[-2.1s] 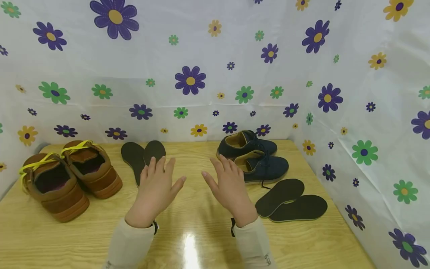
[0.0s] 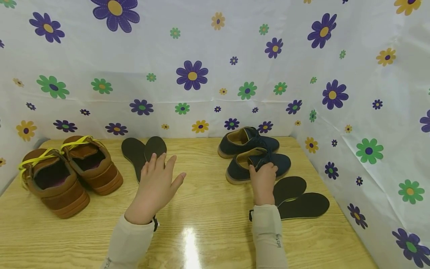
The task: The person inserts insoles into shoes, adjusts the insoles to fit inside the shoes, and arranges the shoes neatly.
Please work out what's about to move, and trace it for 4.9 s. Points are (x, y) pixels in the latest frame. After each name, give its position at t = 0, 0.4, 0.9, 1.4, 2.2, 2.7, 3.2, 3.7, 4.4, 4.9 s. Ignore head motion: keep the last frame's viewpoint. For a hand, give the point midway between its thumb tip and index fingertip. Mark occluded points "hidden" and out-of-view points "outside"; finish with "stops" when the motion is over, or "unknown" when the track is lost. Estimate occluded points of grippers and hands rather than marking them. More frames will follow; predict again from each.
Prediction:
navy blue shoe: (259, 165) (258, 165) (259, 165) (257, 167) (247, 178) (245, 181) (240, 185) (235, 187) (227, 188) (226, 191)
right hand: (250, 163) (250, 164) (252, 163) (253, 165) (247, 174) (245, 178) (243, 180) (239, 181) (232, 176) (229, 179)

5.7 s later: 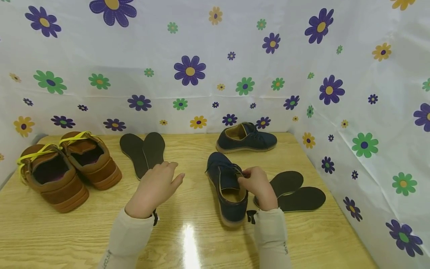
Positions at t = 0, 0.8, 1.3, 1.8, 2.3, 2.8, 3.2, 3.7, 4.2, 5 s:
left hand: (176, 169) (177, 170) (177, 169) (183, 169) (188, 165) (183, 164) stops
right hand: (233, 173) (235, 173) (232, 177) (233, 176) (234, 177) (239, 176) (264, 172) (294, 189) (292, 193) (297, 191)

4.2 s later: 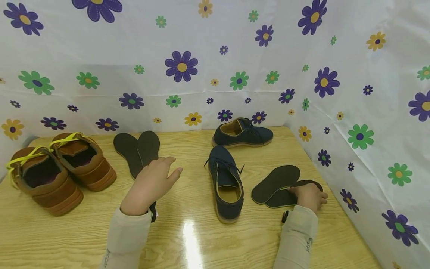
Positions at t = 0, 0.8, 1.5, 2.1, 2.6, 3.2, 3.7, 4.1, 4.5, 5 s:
black insole: (291, 195) (292, 195) (293, 194) (292, 189) (291, 185) (288, 179) (284, 169) (282, 162) (281, 156) (264, 153)
right hand: (289, 188) (294, 186) (299, 185) (301, 181) (295, 179) (291, 171) (288, 159) (286, 152) (286, 147) (270, 144)

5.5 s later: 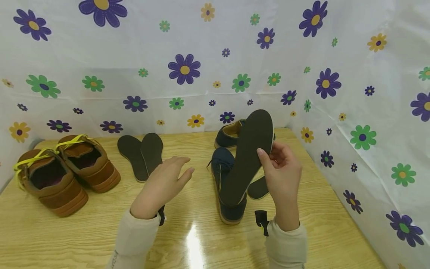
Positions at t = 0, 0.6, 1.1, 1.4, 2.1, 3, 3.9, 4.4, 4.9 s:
black insole: (249, 156) (233, 164) (220, 172) (215, 176) (208, 175) (198, 159) (218, 176) (212, 176) (209, 168)
left hand: (187, 163) (193, 158) (196, 153) (193, 154) (184, 154) (163, 140) (193, 166) (194, 171) (192, 166)
right hand: (253, 147) (236, 150) (220, 158) (214, 163) (212, 166) (214, 169) (225, 174) (220, 176) (216, 168)

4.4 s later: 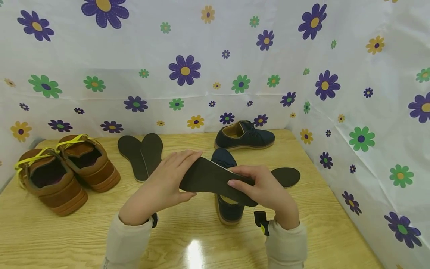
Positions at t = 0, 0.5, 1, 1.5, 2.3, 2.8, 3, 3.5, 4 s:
navy blue shoe: (229, 203) (229, 203) (229, 203) (229, 203) (229, 203) (239, 186) stops
black insole: (211, 176) (208, 168) (206, 168) (208, 169) (248, 145) (261, 142) (263, 143) (262, 143) hidden
left hand: (193, 171) (191, 165) (195, 166) (198, 167) (205, 158) (226, 178) stops
right hand: (219, 176) (215, 168) (204, 164) (205, 166) (239, 150) (251, 147) stops

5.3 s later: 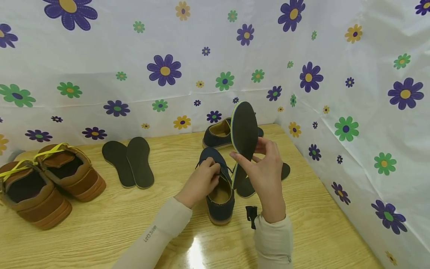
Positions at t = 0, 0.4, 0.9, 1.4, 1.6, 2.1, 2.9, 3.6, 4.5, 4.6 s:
black insole: hidden (243, 143) (242, 144) (242, 145) (241, 147) (243, 148) (240, 191) (246, 207) (234, 205) (232, 204)
left hand: (211, 174) (210, 172) (210, 168) stops

